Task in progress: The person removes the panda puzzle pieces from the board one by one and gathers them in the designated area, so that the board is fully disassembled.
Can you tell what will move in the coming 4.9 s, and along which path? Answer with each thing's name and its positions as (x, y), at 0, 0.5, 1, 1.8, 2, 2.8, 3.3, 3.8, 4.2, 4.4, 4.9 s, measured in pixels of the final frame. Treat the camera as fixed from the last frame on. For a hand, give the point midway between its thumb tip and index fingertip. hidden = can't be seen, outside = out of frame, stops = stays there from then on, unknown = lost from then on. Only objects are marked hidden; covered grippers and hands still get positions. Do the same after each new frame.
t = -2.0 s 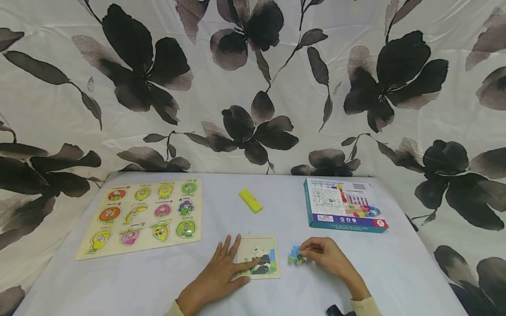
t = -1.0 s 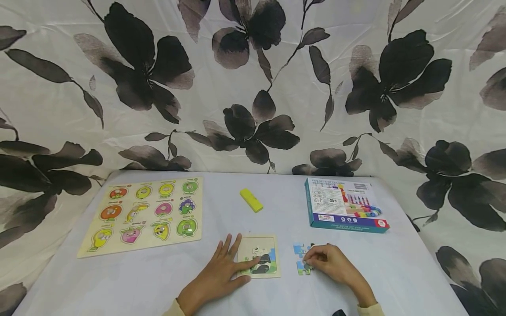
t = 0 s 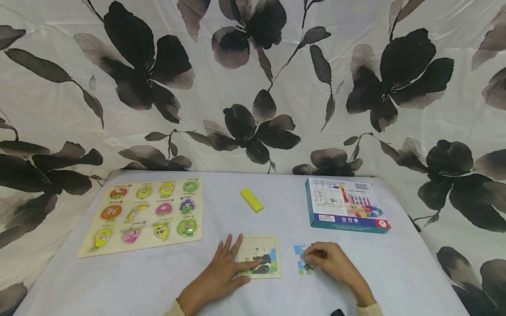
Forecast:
black and white panda puzzle piece: (262, 257) (262, 257) (261, 256) (260, 255) (260, 254) (259, 256) (259, 257) (259, 256) (259, 253) (262, 248) (290, 245)
right hand: (295, 255) (262, 244) (256, 244) (257, 244) (258, 243) (252, 249) (252, 249) (252, 248) (255, 244) (259, 241) (286, 238)

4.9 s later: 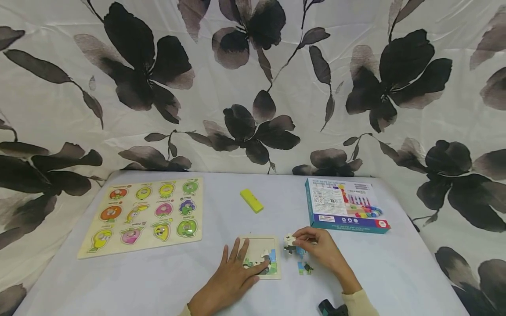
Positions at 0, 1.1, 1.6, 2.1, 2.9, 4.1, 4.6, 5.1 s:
black and white panda puzzle piece: (290, 245) (321, 266) stops
right hand: (286, 238) (316, 259) (315, 261) (316, 261) (300, 245) (259, 244) stops

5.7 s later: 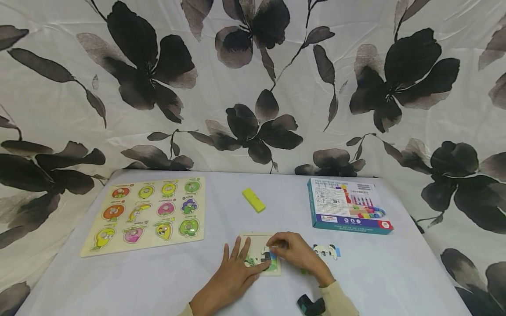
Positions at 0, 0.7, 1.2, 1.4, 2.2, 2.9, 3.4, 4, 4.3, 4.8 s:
blue and white puzzle piece: (270, 254) (269, 252) (269, 251) (269, 250) (284, 241) (329, 254) (339, 265) stops
right hand: (261, 246) (262, 248) (262, 248) (263, 247) (278, 239) (321, 250) (331, 261) (331, 263) (331, 264) (329, 259)

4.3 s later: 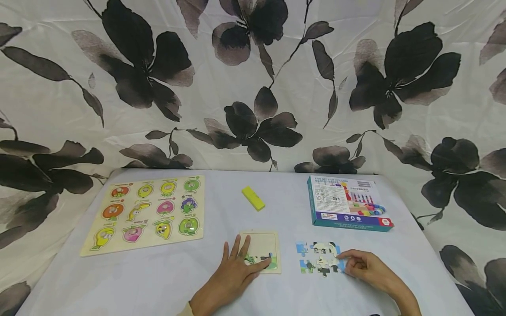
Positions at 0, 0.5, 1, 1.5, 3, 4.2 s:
right hand: (331, 262) (328, 257) (292, 239) (253, 243) (245, 245) (244, 247)

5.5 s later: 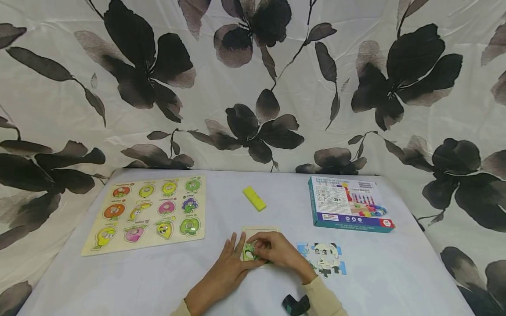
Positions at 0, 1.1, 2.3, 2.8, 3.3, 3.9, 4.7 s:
green corner puzzle piece: (249, 252) (292, 254) (312, 288) stops
left hand: (251, 263) (253, 262) (253, 262) (253, 262) (257, 263) (261, 266) (261, 268)
right hand: (244, 246) (285, 247) (304, 280) (305, 280) (290, 259) (256, 246) (257, 250)

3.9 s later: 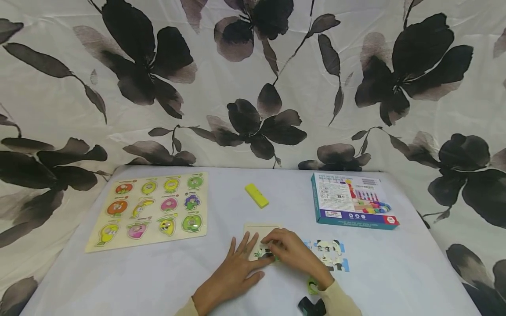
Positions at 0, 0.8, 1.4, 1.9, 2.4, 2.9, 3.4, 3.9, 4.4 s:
green and black puzzle piece: (263, 252) (264, 253) (264, 253) (263, 254) (263, 254) (262, 254) (261, 254) (266, 249) (292, 253)
right hand: (258, 243) (259, 247) (259, 246) (259, 245) (259, 247) (256, 248) (256, 247) (262, 242) (288, 247)

